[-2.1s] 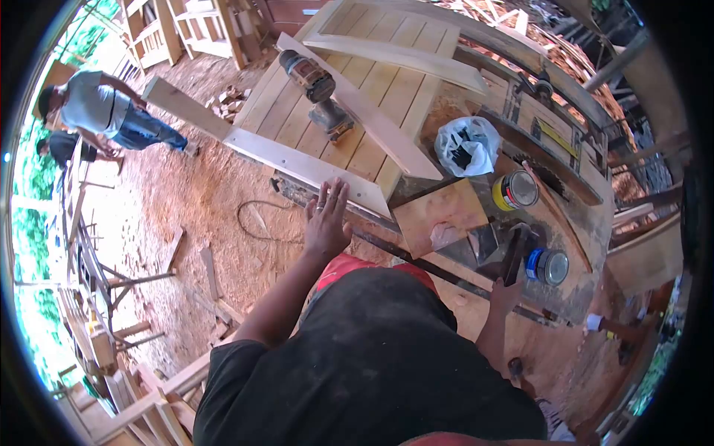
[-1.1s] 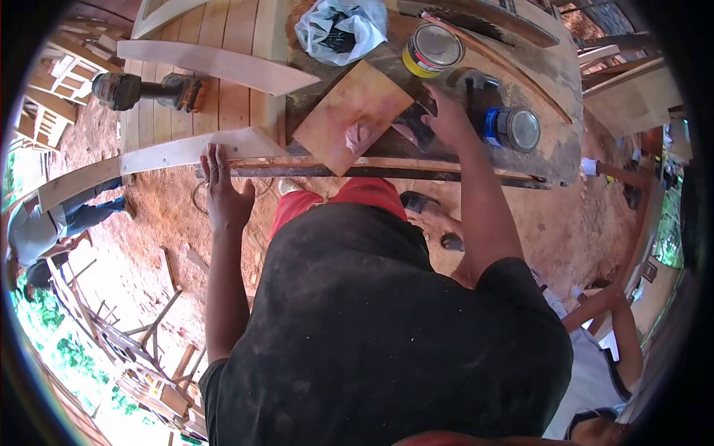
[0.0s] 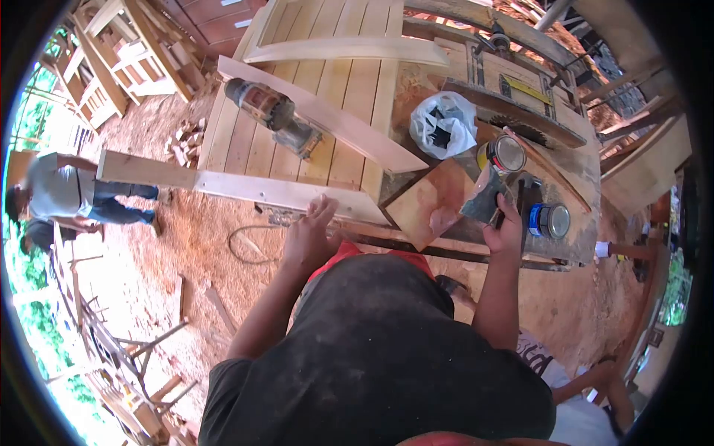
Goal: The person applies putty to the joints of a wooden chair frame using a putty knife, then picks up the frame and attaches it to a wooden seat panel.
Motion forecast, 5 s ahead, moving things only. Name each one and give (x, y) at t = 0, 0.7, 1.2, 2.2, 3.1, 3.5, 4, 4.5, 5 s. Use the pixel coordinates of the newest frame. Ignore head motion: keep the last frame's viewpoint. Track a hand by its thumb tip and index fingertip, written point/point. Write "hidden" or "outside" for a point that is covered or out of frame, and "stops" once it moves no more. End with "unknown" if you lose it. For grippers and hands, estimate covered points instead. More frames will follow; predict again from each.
flat metal putty knife: (486, 198) (458, 209) (455, 207) (519, 208) (486, 201) (460, 177) (421, 77) (400, 83) (402, 85)
curved wooden chair frame piece: (348, 48) (348, 48) (343, 29) hidden (280, 229) (339, 197) (356, 170) (361, 160) (360, 160)
left hand: (336, 235)/(331, 201) (233, 73)/(228, 64) (289, 63)/(299, 39) unknown
right hand: (501, 194)/(500, 182) (474, 216)/(480, 204) (471, 209)/(479, 203) (539, 212)/(542, 197) (504, 206)/(507, 178) (468, 188)/(474, 164) (424, 92)/(422, 71) (406, 110)/(394, 85) (410, 112)/(399, 88)

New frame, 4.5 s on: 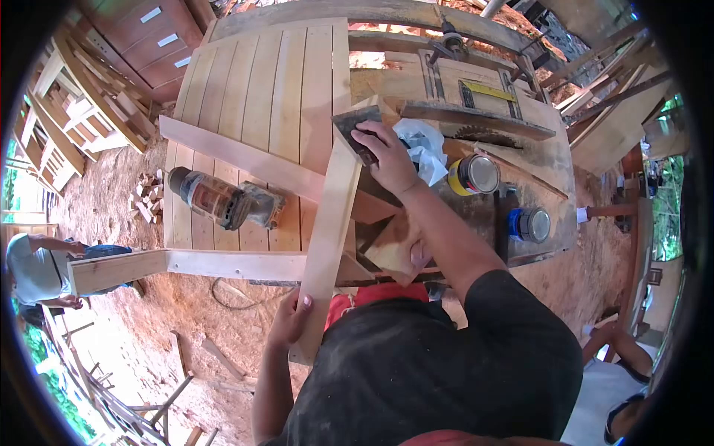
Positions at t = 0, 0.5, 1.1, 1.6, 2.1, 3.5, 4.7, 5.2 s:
flat metal putty knife: (359, 129) (362, 131) (370, 148) (365, 169) (366, 191) (372, 107) (354, 200) (344, 177)
curved wooden chair frame piece: (331, 223) (330, 222) (331, 232) (331, 237) (330, 240) (328, 246) (323, 262) (328, 241)
left hand: (310, 295)/(315, 293) (310, 296)/(315, 293) (310, 295)/(315, 293) (310, 295)/(316, 291) (310, 295)/(318, 294) (327, 356)/(300, 325) (322, 351)/(302, 325) (333, 340)/(310, 310)
right hand: (370, 157)/(354, 135) (374, 159)/(360, 137) (380, 170)/(365, 156) (378, 186)/(373, 180) (378, 208)/(376, 205) (388, 107)/(366, 103) (374, 204)/(353, 186) (358, 186)/(338, 166)

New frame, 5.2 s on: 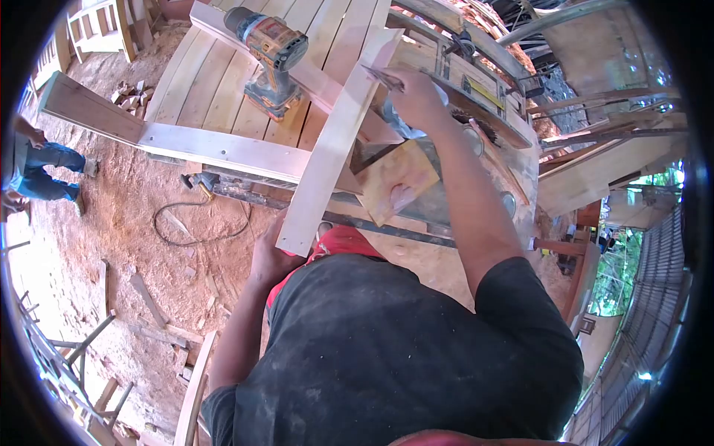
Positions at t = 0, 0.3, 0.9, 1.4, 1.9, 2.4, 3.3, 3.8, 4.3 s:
flat metal putty knife: (383, 78) (362, 94) (384, 70) (374, 82) (358, 106) (347, 137) (329, 171) (362, 142) (335, 161)
curved wooden chair frame piece: (336, 139) (331, 143) (325, 144) (322, 144) (317, 156) (316, 160) (321, 158) (318, 164) (315, 173)
right hand: (393, 88)/(380, 69) (376, 110)/(362, 97) (396, 78)/(382, 69) (386, 91)/(368, 79) (372, 117)/(345, 105) (356, 151)/(338, 134) (342, 194)/(330, 173) (373, 158)/(359, 133) (350, 173)/(332, 155)

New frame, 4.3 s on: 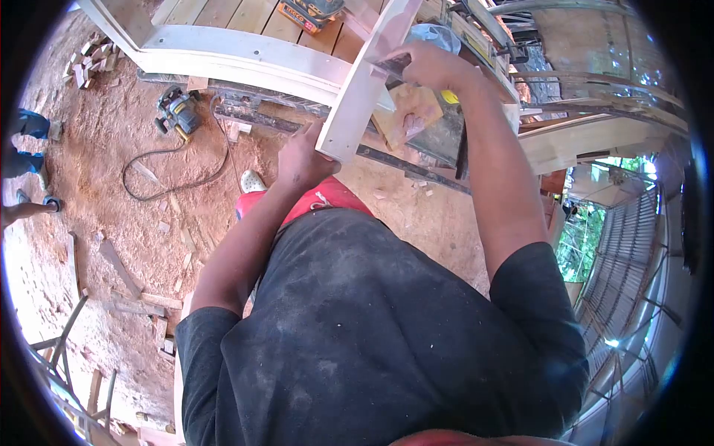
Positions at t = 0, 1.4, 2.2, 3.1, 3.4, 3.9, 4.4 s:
flat metal putty knife: (393, 67) (389, 154) (430, 126) (442, 129) (477, 96) (410, 40) (387, 80)
curved wooden chair frame piece: (365, 78) (372, 69) (425, 53) (425, 53) (425, 53) (389, 61) (378, 62)
left hand: (334, 159)/(329, 127) (339, 161)/(332, 122) (368, 166)/(352, 165) (384, 145)/(379, 148) (342, 184)/(321, 177) (349, 160)/(325, 121) (340, 155)/(330, 126)
right hand: (411, 78)/(386, 63) (406, 165)/(378, 145) (444, 139)/(433, 133) (455, 135)/(444, 127) (485, 106)/(478, 93) (420, 61)/(412, 40) (405, 100)/(391, 85)

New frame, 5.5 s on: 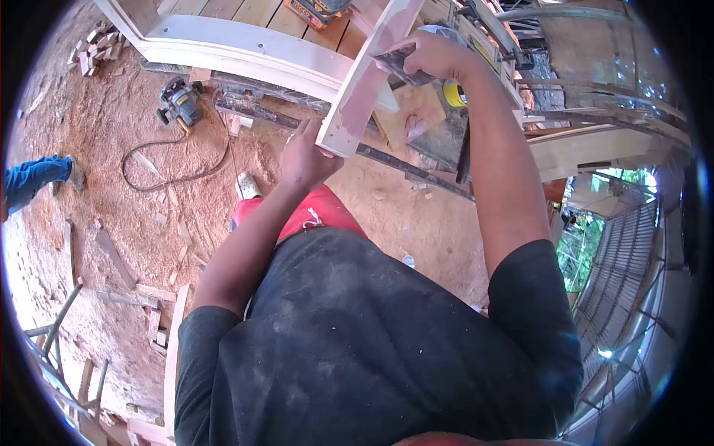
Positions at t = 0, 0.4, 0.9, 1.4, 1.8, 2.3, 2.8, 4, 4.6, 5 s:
flat metal putty knife: (399, 64) (383, 85) (361, 118) (334, 153) (391, 135) (412, 20) (377, 26) (400, 33) (372, 73) (354, 110)
curved wooden chair frame piece: (367, 72) (366, 79) (365, 78) (363, 77) (371, 60) (374, 56) (369, 61) (367, 64) (364, 74) (364, 73)
right hand: (410, 73)/(385, 58) (397, 98)/(368, 81) (371, 134)/(349, 114) (353, 163)/(332, 144) (403, 150)/(390, 125) (427, 29)/(403, 15) (390, 38)/(385, 36) (418, 39)/(386, 28) (392, 83)/(358, 72) (364, 119)/(341, 107)

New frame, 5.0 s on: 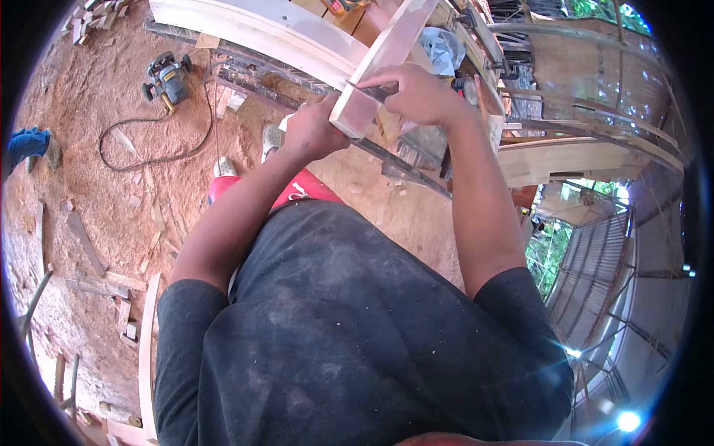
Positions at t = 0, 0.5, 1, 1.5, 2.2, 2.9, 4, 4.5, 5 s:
flat metal putty knife: (376, 91) (364, 142) outside outside outside outside outside outside outside
curved wooden chair frame piece: (380, 61) (388, 52) (393, 46) (391, 41) (389, 43) (387, 45) (386, 52) (391, 42) (386, 50)
left hand: (343, 139)/(342, 100) (344, 136)/(343, 100) (353, 137)/(341, 83) (356, 129)/(341, 82) (356, 130)/(339, 86) (353, 131)/(340, 85) (358, 132)/(345, 79) (355, 128)/(342, 86) (356, 128)/(340, 84)
right hand: (385, 101)/(362, 88) (390, 146)/(361, 128) (470, 4)/outside outside outside outside (435, 2)/outside outside outside

